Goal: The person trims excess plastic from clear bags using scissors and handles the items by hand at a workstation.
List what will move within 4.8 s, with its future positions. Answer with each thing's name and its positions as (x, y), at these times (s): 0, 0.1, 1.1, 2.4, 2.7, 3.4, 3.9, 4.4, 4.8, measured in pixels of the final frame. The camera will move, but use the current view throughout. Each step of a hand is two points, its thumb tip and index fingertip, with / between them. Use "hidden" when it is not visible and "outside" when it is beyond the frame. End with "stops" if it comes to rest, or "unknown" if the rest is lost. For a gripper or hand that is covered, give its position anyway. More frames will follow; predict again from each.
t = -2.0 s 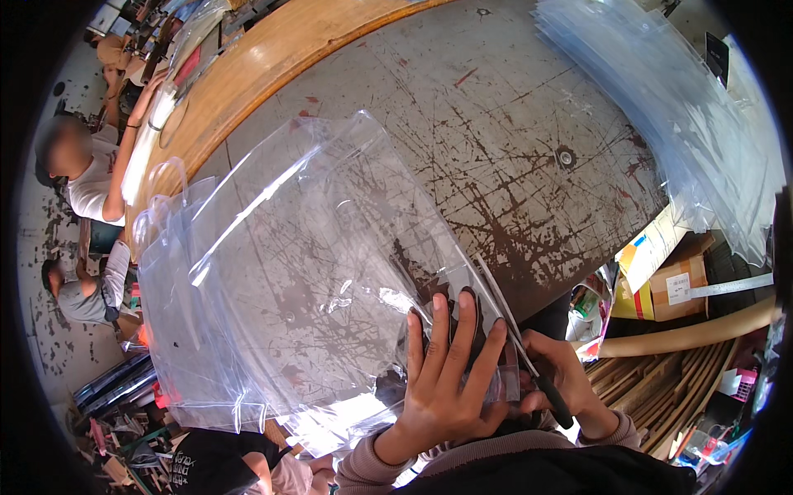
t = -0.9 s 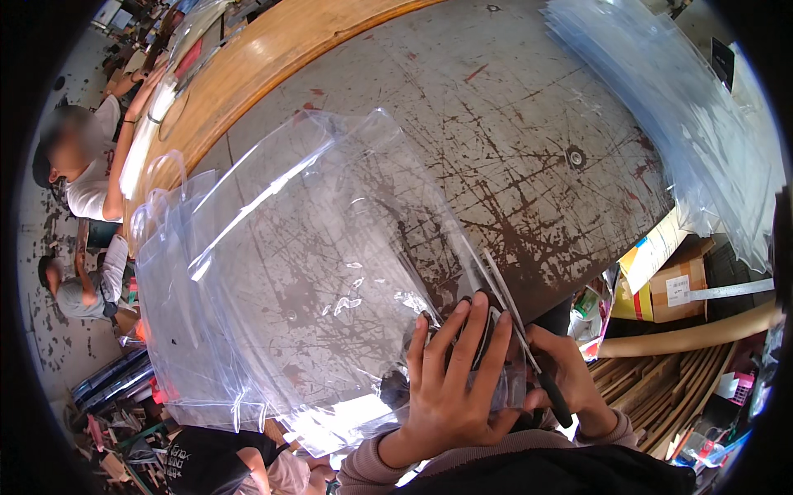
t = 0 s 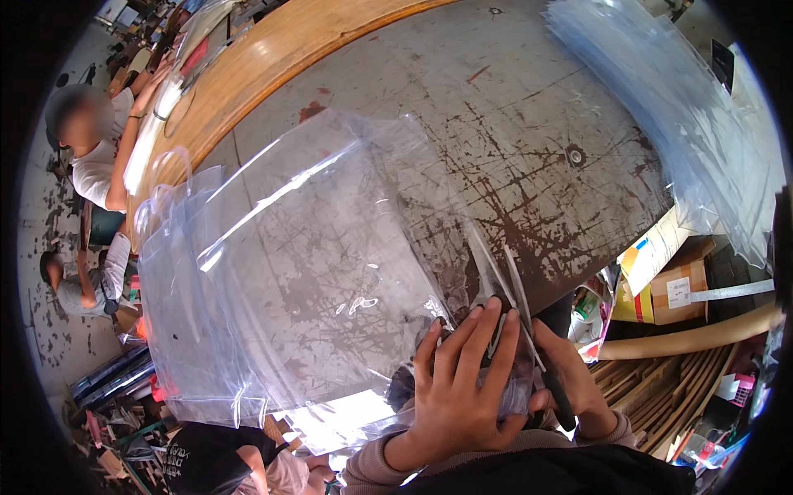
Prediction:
black-handled scissors: (537, 355) (536, 355) (532, 347) (529, 343) (531, 346) (533, 348) (533, 349) (575, 213) (560, 204)
left hand: (529, 395)/(504, 320) (528, 395)/(507, 320) (528, 403)/(505, 323) (495, 346)/(502, 311) (498, 356)/(507, 319) (506, 366)/(513, 325) (504, 363)/(514, 324) (486, 361)/(521, 338) (490, 362)/(523, 340)
right hand: (520, 412)/(515, 340) (523, 410)/(517, 343) (518, 395)/(519, 342) (517, 394)/(510, 346) (520, 400)/(511, 330) (525, 402)/(510, 333) (522, 398)/(514, 333) (587, 279)/(619, 222) (581, 257)/(586, 210)

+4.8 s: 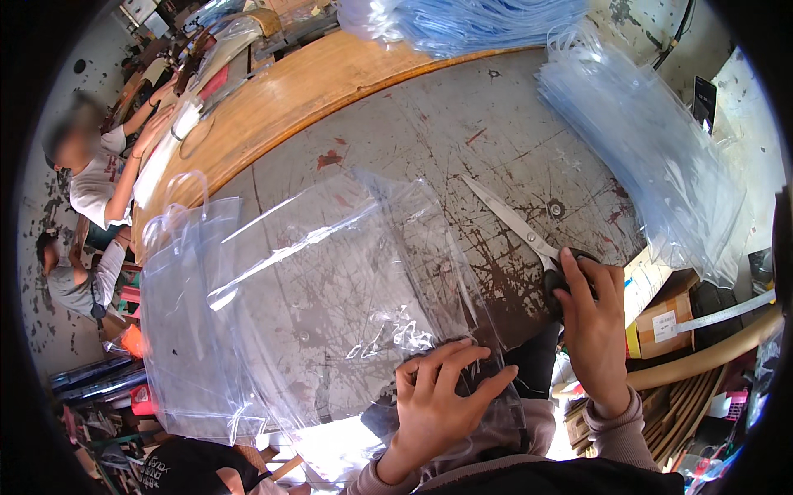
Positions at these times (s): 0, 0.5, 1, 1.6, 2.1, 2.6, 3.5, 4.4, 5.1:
black-handled scissors: (543, 249) (546, 251) (546, 251) (546, 251) (546, 251) (546, 251) (546, 251) (567, 270) (578, 330)
clear plastic bag: (359, 319) (357, 315) (355, 318) (340, 317) (345, 310) (353, 322) (352, 316) (355, 324) (364, 334)
left hand: (479, 391)/(509, 369) (491, 384)/(509, 370) (497, 378)/(501, 368) (484, 367)/(493, 357) (485, 374)/(493, 369) (491, 398)/(495, 394) (490, 406)/(492, 397) (468, 407)/(483, 394) (378, 382)/(403, 358)
right hand: (562, 294)/(566, 253) (516, 357)/(508, 334) (512, 355)/(507, 344) (467, 243)/(461, 219) (554, 126)/(570, 126) (506, 331)/(499, 305) (503, 332)/(495, 309) (582, 322)/(595, 264) (551, 385)/(557, 341)

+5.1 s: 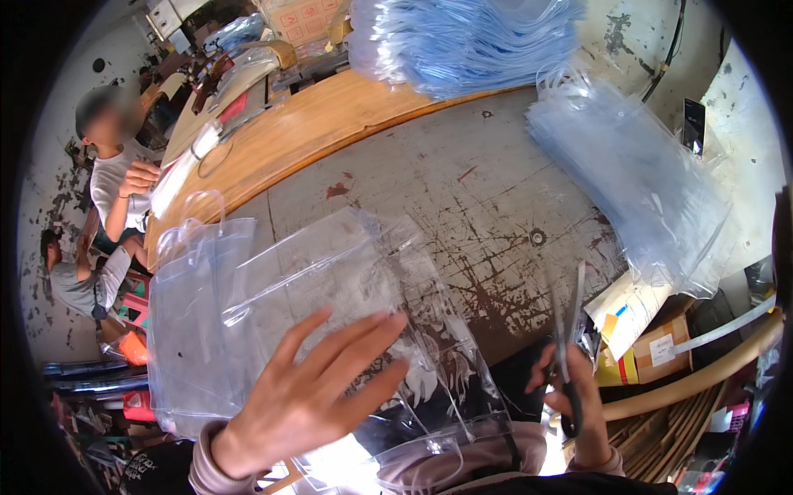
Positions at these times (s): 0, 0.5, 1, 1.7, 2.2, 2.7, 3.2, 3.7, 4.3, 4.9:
black-handled scissors: (564, 350) (506, 383) (492, 374) (492, 374) (496, 388) (495, 388) (495, 387) (495, 385) (495, 380) (495, 377)
clear plastic bag: (362, 344) (358, 327) (351, 326) (353, 330) (361, 347) stops
left hand: (372, 389)/(395, 366) (435, 351)/(452, 325) (438, 353)/(453, 324) (430, 355)/(460, 332) (446, 376)/(474, 356) (446, 379)/(474, 359) (442, 382)/(476, 360) unknown
right hand: (537, 401)/(543, 361) (499, 433)/(495, 400) (488, 426)/(484, 396) (481, 424)/(485, 396) (488, 440)/(484, 412) (484, 439)/(482, 398) (489, 440)/(482, 398) (488, 435)/(480, 400) (488, 430)/(481, 397) (487, 425)/(480, 388)

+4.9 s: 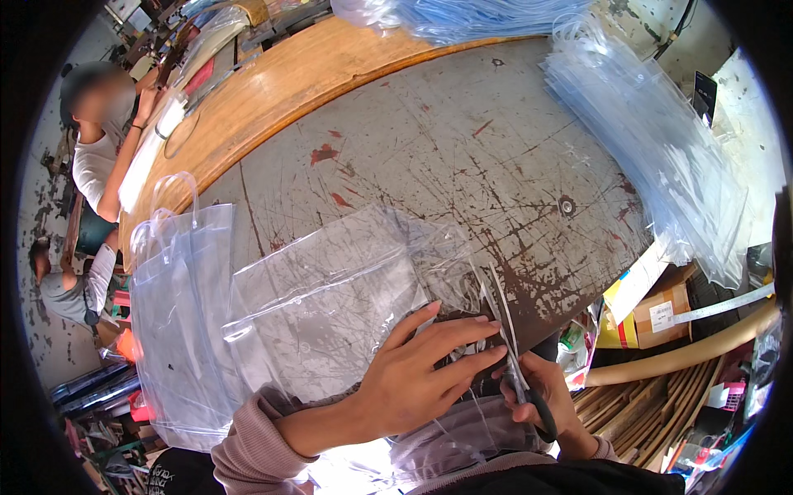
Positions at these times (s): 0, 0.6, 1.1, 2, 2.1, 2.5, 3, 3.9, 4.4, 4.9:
black-handled scissors: (513, 359) (510, 355) (514, 375) (522, 373) (522, 370) (518, 367) (519, 360) (528, 366) (526, 362) (530, 359)
clear plastic bag: (365, 337) (365, 334) (364, 354) (384, 367) (384, 366) (384, 369) (383, 368) (390, 376) stops
left hand: (460, 374)/(500, 353) (461, 375)/(498, 353) (455, 309)/(462, 218) (463, 298)/(417, 278) (461, 296)/(415, 276) (463, 295)/(416, 272) (477, 296)/(408, 269) (489, 303)/(415, 276) (490, 304)/(417, 280) (495, 310)/(423, 287)
right hand: (513, 417)/(496, 370) (508, 416)/(498, 368) (524, 430)/(492, 376) (529, 445)/(498, 377) (540, 439)/(499, 378) (508, 439)/(504, 370) (531, 437)/(502, 369) (521, 444)/(505, 362) stops

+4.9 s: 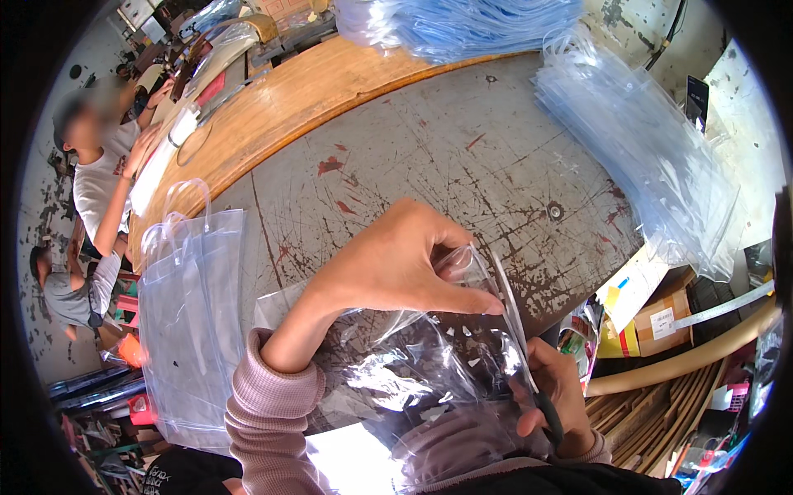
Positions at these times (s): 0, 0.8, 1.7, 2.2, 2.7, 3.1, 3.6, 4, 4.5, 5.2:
black-handled scissors: (522, 353) (522, 348) (570, 319) (565, 229) (557, 234) (562, 243) stops
clear plastic bag: (392, 371) (393, 372) (395, 371) (389, 356) (390, 389) (441, 387) (439, 358) (433, 365) (438, 365) (438, 356)
left hand: (488, 307)/(421, 286) (483, 310)/(426, 290) (487, 303)/(416, 281) (423, 251)/(352, 226) (486, 300)/(385, 260) (433, 474)/(368, 334) (436, 265)/(426, 187) (414, 318)/(430, 230) (340, 289)/(321, 250) (368, 223)/(361, 205)
right hand: (514, 437)/(505, 360) (515, 434)/(505, 362) (545, 391)/(550, 321) (572, 292)/(600, 247) (576, 284)/(587, 258) (495, 375)/(489, 358) (534, 343)/(539, 333) (531, 332)/(531, 322) (547, 348)/(545, 335) (562, 376)/(571, 326)

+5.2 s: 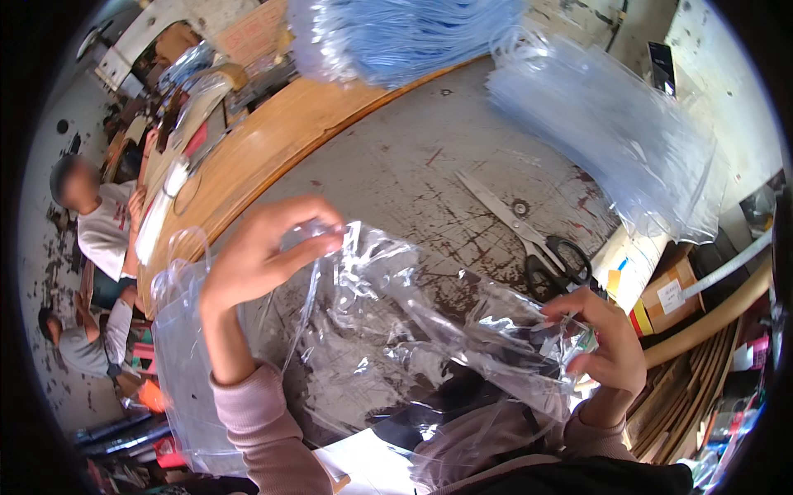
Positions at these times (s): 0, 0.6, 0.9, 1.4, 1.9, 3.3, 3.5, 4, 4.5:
clear plastic bag: (419, 359) (408, 354) (412, 352) (415, 353) (450, 295) (432, 296) (417, 317) (406, 343) (675, 97)
left hand: (341, 248)/(334, 232) (351, 232)/(346, 219) (352, 237)/(348, 226) (349, 244)/(346, 229) (322, 204)/(303, 161) (471, 441)/(427, 391) (459, 423)/(441, 397) (443, 435)/(435, 421) (420, 426)/(413, 403)
right hand: (549, 365)/(554, 315) (518, 431)/(529, 322) (526, 373)/(523, 332) (528, 367)/(541, 352) (622, 296)/(609, 304) (535, 430)/(550, 364) (586, 440)/(550, 418) (497, 280)/(461, 207) (753, 198)/(768, 191)

